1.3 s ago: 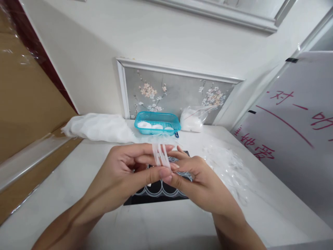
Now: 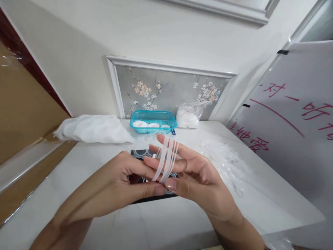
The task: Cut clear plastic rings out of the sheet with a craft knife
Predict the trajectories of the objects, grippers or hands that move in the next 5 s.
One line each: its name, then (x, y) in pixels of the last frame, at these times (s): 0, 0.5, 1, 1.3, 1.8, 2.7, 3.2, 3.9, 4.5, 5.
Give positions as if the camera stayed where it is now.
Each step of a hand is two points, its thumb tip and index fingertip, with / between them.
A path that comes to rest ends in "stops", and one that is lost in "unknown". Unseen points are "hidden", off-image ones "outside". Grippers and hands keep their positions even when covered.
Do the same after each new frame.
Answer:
bundle of clear plastic rings: (166, 160) (169, 156) (171, 151) (168, 152) (166, 152) (167, 158) (166, 162) (164, 157) (168, 164) (170, 163)
left hand: (169, 190)/(166, 199) (171, 181)/(155, 199) (167, 175)/(162, 187) (167, 176)/(163, 184) (172, 176)/(159, 179) (164, 183)/(154, 192) (158, 190)/(153, 200) (161, 179)/(157, 187) (164, 186)/(161, 197) unknown
right hand: (161, 186)/(150, 161) (161, 174)/(151, 160) (164, 173)/(155, 156) (169, 170)/(160, 133) (186, 155)/(154, 126) (226, 126)/(155, 136) (240, 127)/(162, 144) (208, 127)/(158, 141) (204, 134)/(157, 147) (194, 136)/(160, 148)

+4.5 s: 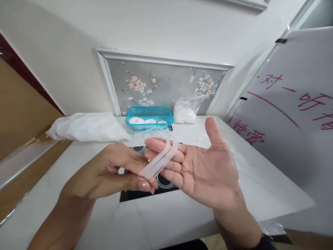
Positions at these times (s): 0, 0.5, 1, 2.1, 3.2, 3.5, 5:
bundle of clear plastic rings: (160, 160) (163, 160) (162, 163) (162, 163) (161, 162) (161, 161) (166, 157)
right hand: (197, 128)/(149, 144) (187, 130)/(152, 144) (184, 136)/(155, 144) (183, 141)/(155, 144) (182, 141)/(156, 143) (184, 139)/(157, 143) (193, 129)/(163, 142)

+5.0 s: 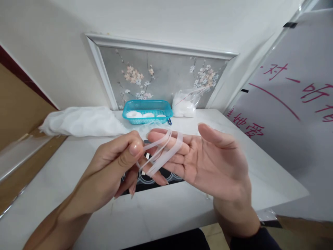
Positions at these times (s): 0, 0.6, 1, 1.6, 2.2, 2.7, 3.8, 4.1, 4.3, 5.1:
bundle of clear plastic rings: (162, 152) (163, 153) (162, 152) (172, 146) (194, 145) (185, 145) (168, 149) (167, 151) (166, 151) (164, 145)
left hand: (140, 145)/(138, 168) (138, 142)/(132, 167) (143, 147)/(148, 165) (164, 169)/(164, 183) (169, 181)/(175, 182) unknown
right hand: (192, 121)/(159, 136) (193, 122)/(159, 135) (192, 120)/(156, 134) (192, 134)/(185, 173) (239, 100)/(210, 150) (228, 102)/(204, 150) (161, 144)/(162, 164) (161, 143)/(166, 166) (160, 141)/(165, 167) (164, 135)/(156, 151)

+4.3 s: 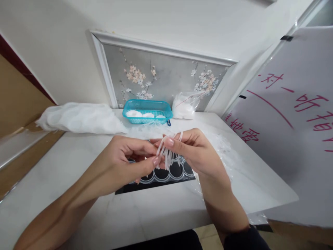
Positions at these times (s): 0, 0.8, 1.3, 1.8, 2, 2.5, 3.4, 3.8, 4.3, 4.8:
bundle of clear plastic rings: (169, 151) (166, 145) (162, 140) (168, 143) (171, 143) (171, 143) (158, 138) (163, 133) stops
left hand: (160, 161)/(165, 165) (164, 160)/(158, 158) (163, 150)/(156, 148) (164, 153)/(152, 164) (163, 154)/(155, 163) (162, 153)/(155, 159) (170, 150)/(159, 139) (164, 146)/(163, 155) (164, 154)/(159, 158) (166, 154)/(151, 155)
right hand: (164, 140)/(167, 166) (168, 134)/(158, 150) (167, 137)/(157, 151) (172, 132)/(168, 146) (174, 131)/(167, 143) (175, 129)/(168, 146) (181, 117)/(136, 130) (185, 114)/(147, 113) (200, 127)/(150, 113) (163, 136)/(152, 117)

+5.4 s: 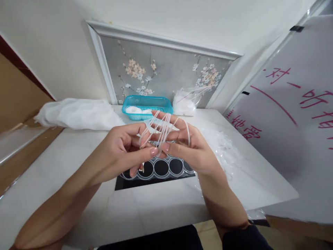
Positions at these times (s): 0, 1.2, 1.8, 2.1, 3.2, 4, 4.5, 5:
bundle of clear plastic rings: (163, 131) (161, 127) (166, 135) (144, 128) (146, 110) stops
white craft knife: (142, 167) (142, 167) (142, 167) (142, 167) (142, 167) (142, 167) (142, 167) (143, 137)
clear plastic sheet with ring pattern: (159, 163) (159, 163) (159, 163) (159, 163) (159, 163) (159, 163) (159, 163) (141, 140)
left hand: (160, 152)/(140, 149) (164, 148)/(157, 140) (174, 158)/(168, 161) (144, 141)/(148, 140) (150, 106)/(148, 106) (150, 113)/(149, 111) (142, 115)/(143, 116) (132, 171)/(135, 165)
right hand: (157, 146)/(151, 114) (178, 125)/(152, 108) (175, 119)/(152, 107) (156, 131)/(134, 137) (171, 128)/(167, 107) (171, 129)/(166, 118) (143, 161)/(136, 156) (146, 148)/(148, 152)

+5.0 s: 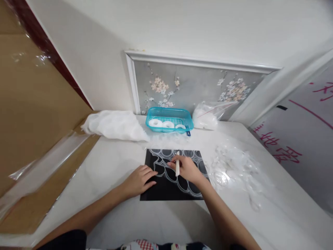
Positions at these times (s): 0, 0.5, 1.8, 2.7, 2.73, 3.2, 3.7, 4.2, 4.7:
white craft knife: (177, 165) (212, 187) (231, 219) (197, 161) (195, 160) (201, 150) (212, 155) (174, 165) (174, 169)
clear plastic sheet with ring pattern: (176, 169) (175, 169) (177, 169) (177, 176) (177, 177) (175, 169) stops
left hand: (156, 182)/(158, 175) (156, 184)/(150, 185) (156, 198)/(139, 193) (162, 163)/(165, 158) (160, 161)/(164, 158) (146, 144)/(149, 144) (159, 155)/(159, 149) (157, 186)/(158, 180) (158, 187)/(158, 180)
right hand: (169, 163)/(171, 166) (205, 170)/(200, 175) (215, 202)/(227, 223) (190, 165)/(189, 155) (187, 163)/(187, 154) (203, 150)/(200, 147) (205, 142)/(201, 148) (161, 165)/(160, 163) (161, 170)/(159, 171)

